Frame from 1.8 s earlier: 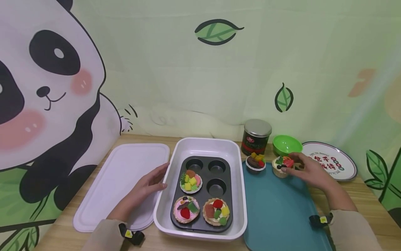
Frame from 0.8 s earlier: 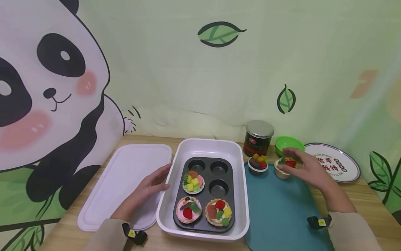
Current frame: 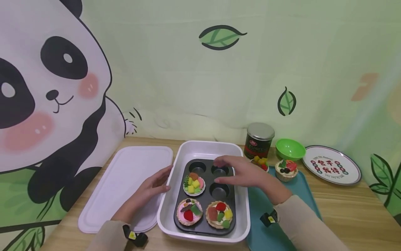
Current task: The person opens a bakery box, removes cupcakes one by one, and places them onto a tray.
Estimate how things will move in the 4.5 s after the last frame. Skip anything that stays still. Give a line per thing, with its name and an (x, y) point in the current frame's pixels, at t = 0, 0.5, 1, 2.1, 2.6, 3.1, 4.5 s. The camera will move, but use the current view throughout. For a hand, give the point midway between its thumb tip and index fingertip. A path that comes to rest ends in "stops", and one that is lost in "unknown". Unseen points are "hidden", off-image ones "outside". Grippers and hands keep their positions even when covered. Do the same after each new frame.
right hand: (212, 168) (194, 179) (195, 180) (193, 182) (193, 181) (193, 181) (193, 176)

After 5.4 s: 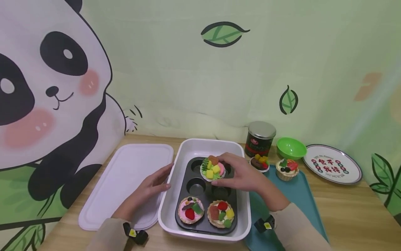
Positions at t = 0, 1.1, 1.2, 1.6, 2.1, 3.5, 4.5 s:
cupcake with yellow fruit cubes: (212, 169) (243, 169) (244, 169) (250, 168) (260, 171) (261, 184) (262, 184)
right hand: (209, 169) (236, 169) (238, 169) (244, 169) (252, 169) (254, 180) (255, 180)

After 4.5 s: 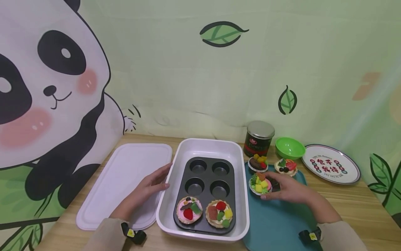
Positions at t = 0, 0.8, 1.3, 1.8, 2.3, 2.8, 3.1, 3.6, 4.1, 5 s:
right hand: (254, 180) (253, 180) (254, 179) (254, 179) (254, 179) (257, 170) (229, 178) (185, 203) stops

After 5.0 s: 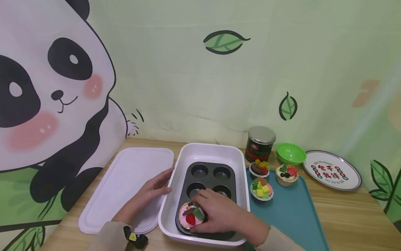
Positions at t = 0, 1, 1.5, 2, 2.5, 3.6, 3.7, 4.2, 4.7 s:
pink frosted strawberry cupcake: (192, 215) (193, 216) (194, 216) (194, 217) (193, 213) (191, 210) (191, 210) (197, 202) (201, 201)
right hand: (188, 208) (189, 209) (190, 210) (191, 209) (191, 208) (188, 204) (189, 203) (194, 197) (197, 196)

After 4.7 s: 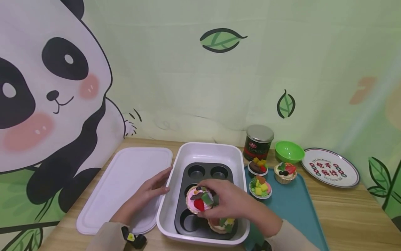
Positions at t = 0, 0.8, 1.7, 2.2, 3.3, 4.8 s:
pink frosted strawberry cupcake: (199, 200) (218, 194) (251, 188) (289, 187) (294, 194) (293, 195)
right hand: (196, 195) (213, 190) (242, 183) (277, 181) (282, 187) (282, 188)

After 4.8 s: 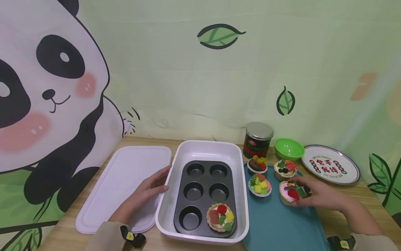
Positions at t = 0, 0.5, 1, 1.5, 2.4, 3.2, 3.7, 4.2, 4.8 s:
right hand: (281, 186) (281, 185) (281, 183) (249, 189) (215, 211) stops

